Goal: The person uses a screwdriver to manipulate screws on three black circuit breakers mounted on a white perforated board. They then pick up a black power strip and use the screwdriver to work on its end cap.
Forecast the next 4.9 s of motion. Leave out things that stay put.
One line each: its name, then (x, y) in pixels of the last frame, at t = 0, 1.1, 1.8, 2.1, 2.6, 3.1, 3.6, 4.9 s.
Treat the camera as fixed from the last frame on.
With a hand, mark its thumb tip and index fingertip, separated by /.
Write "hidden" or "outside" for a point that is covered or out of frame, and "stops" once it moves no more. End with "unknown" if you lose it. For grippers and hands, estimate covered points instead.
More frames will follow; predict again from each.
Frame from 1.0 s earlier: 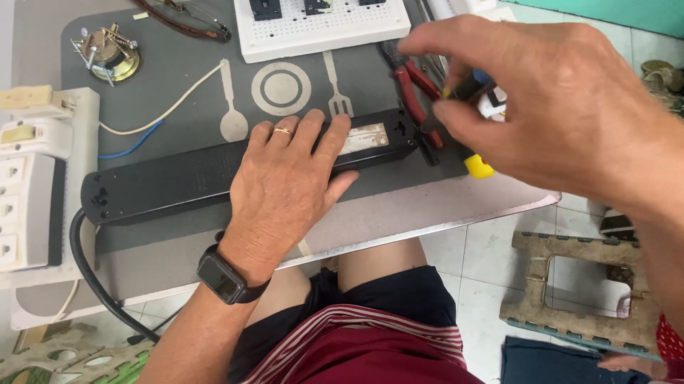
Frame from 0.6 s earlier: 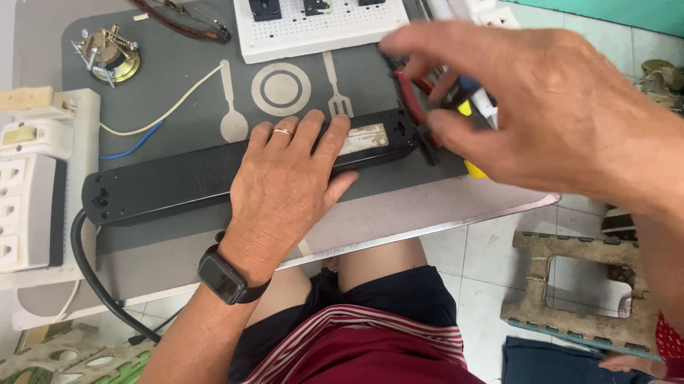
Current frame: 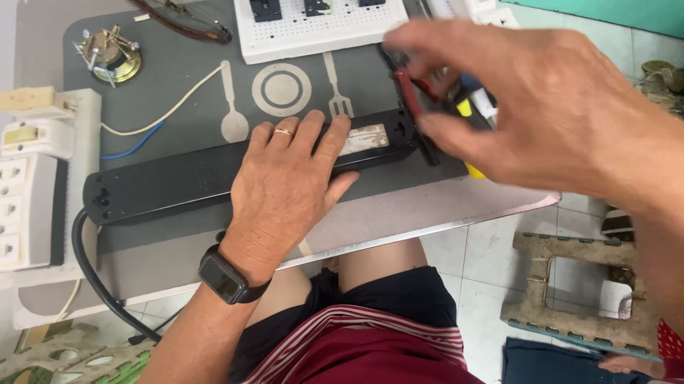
black screwdriver with blue cap: (453, 98) (458, 100) (441, 109) (450, 97) (452, 103) (452, 100) (455, 94) (466, 97)
right hand: (432, 109)/(399, 53) (454, 97)/(431, 81) (424, 113)/(402, 92) (431, 89)/(405, 69) (451, 102)/(397, 67) (423, 85)/(408, 67) (444, 83)/(403, 62) (420, 93)/(422, 45)

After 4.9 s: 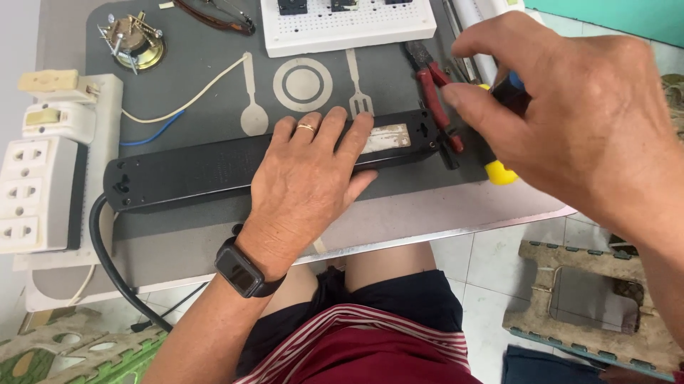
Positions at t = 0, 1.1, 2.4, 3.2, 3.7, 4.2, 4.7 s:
black screwdriver with blue cap: (500, 100) (491, 98) (508, 99) (470, 97) (465, 143) (522, 119) (522, 115)
right hand: (452, 94)/(458, 45) (503, 89)/(470, 31) (476, 89)/(473, 72) (432, 86)/(435, 77) (431, 136)/(423, 120) (498, 91)/(506, 80) (481, 112)/(490, 51)

